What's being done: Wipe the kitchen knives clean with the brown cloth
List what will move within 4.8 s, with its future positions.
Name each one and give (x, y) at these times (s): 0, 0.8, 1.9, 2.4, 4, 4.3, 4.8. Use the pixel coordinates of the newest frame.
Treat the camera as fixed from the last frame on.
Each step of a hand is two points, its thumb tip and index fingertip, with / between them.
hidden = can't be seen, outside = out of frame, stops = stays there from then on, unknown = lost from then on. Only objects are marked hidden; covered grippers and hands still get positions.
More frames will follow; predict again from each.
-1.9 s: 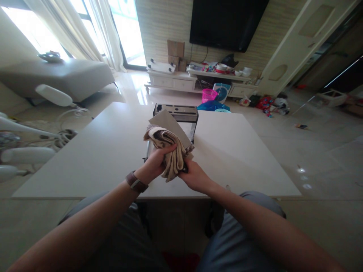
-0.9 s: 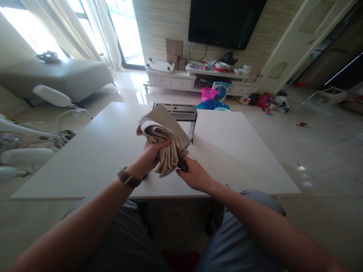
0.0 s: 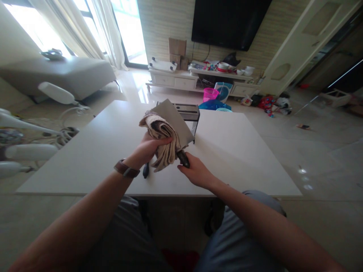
steel cleaver with black handle: (180, 131) (175, 138) (182, 131) (182, 131) (168, 141) (176, 139) (180, 131)
folded brown and beige cloth: (161, 138) (149, 133) (171, 148) (171, 148) (130, 126) (151, 134) (172, 148)
left hand: (173, 139)/(167, 132) (160, 128)/(157, 125) (181, 149)/(178, 142) (181, 149)/(176, 140) (144, 120)/(140, 115) (162, 131)/(159, 128) (183, 150)/(178, 143)
right hand: (179, 167)/(179, 164) (180, 172)/(183, 171) (178, 168)/(175, 162) (178, 169)/(175, 162) (177, 175)/(179, 173) (178, 172)/(180, 171) (181, 168)/(176, 161)

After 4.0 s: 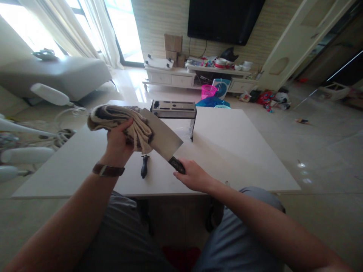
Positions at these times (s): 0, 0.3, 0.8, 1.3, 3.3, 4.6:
steel cleaver with black handle: (164, 140) (172, 137) (176, 129) (175, 127) (170, 143) (174, 121)
folded brown and beige cloth: (124, 125) (145, 133) (168, 147) (164, 142) (135, 130) hidden
left hand: (138, 119)/(134, 114) (157, 129)/(154, 126) (179, 148)/(174, 141) (176, 143)/(170, 136) (143, 123)/(143, 120) unknown
right hand: (175, 173)/(177, 172) (176, 171)/(177, 169) (178, 167)/(173, 159) (177, 164)/(174, 157) (176, 175)/(175, 173) (191, 148)/(194, 144)

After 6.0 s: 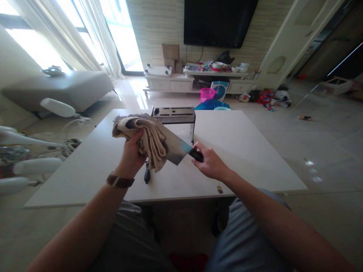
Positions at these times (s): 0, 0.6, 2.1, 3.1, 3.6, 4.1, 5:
steel cleaver with black handle: (175, 146) (175, 144) (173, 128) (174, 129) (174, 129) (175, 132) (176, 133)
folded brown and beige cloth: (145, 137) (147, 137) (169, 151) (169, 151) (167, 149) (170, 155) (171, 155)
left hand: (144, 129)/(145, 126) (147, 128)/(147, 127) (177, 149)/(172, 141) (176, 148)/(170, 141) (173, 147)/(169, 141) (179, 150)/(174, 144) (179, 150)/(175, 145)

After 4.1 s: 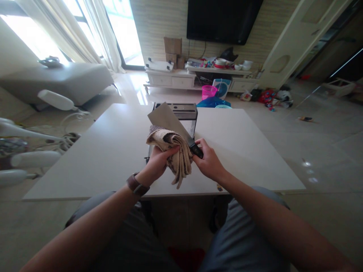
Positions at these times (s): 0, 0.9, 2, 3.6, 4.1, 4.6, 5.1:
steel cleaver with black handle: (178, 128) (178, 129) (178, 130) (172, 143) (204, 114) (212, 112) (218, 109)
folded brown and beige cloth: (172, 151) (173, 152) (173, 152) (135, 130) (174, 144) (189, 168) (190, 168)
left hand: (181, 147)/(176, 140) (181, 147)/(177, 142) (181, 147)/(177, 142) (139, 123)/(136, 119) (154, 133)/(169, 135) (180, 150)/(197, 153) (176, 147)/(179, 151)
right hand: (193, 156)/(193, 148) (194, 156)/(193, 148) (193, 157)/(193, 149) (192, 161)/(191, 153) (210, 138)/(217, 133) (218, 136)/(225, 131) (225, 132)/(231, 129)

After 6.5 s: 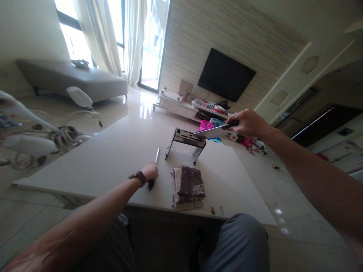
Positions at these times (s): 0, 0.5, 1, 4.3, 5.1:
steel cleaver with black handle: (214, 131) (211, 129) (192, 140) stops
honing steel with black handle: (155, 162) (147, 153) (146, 141) (198, 131) (193, 133)
left hand: (159, 175)/(157, 165) (146, 160)/(148, 156) (147, 138)/(144, 136) (196, 130)/(200, 126) (177, 176)/(174, 180)
right hand: (228, 129)/(225, 126) (218, 122)/(218, 118) (202, 133)/(198, 129) (238, 187)/(236, 186) (183, 184)/(183, 186)

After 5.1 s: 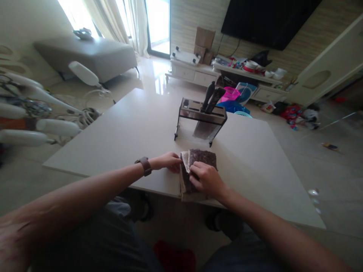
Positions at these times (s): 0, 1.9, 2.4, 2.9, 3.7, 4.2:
folded brown and beige cloth: (198, 171) (199, 180) (198, 183) (198, 179) (211, 168) (205, 172)
left hand: (185, 162)/(181, 167) (173, 188)/(171, 196) (175, 182)/(165, 188) (171, 184)/(166, 189) (190, 166)/(190, 169) (203, 163)/(199, 164)
right hand: (190, 175)/(191, 176) (187, 201)/(185, 200) (184, 203)/(177, 200) (204, 182)/(204, 170) (223, 164)/(232, 156) (210, 173)/(216, 162)

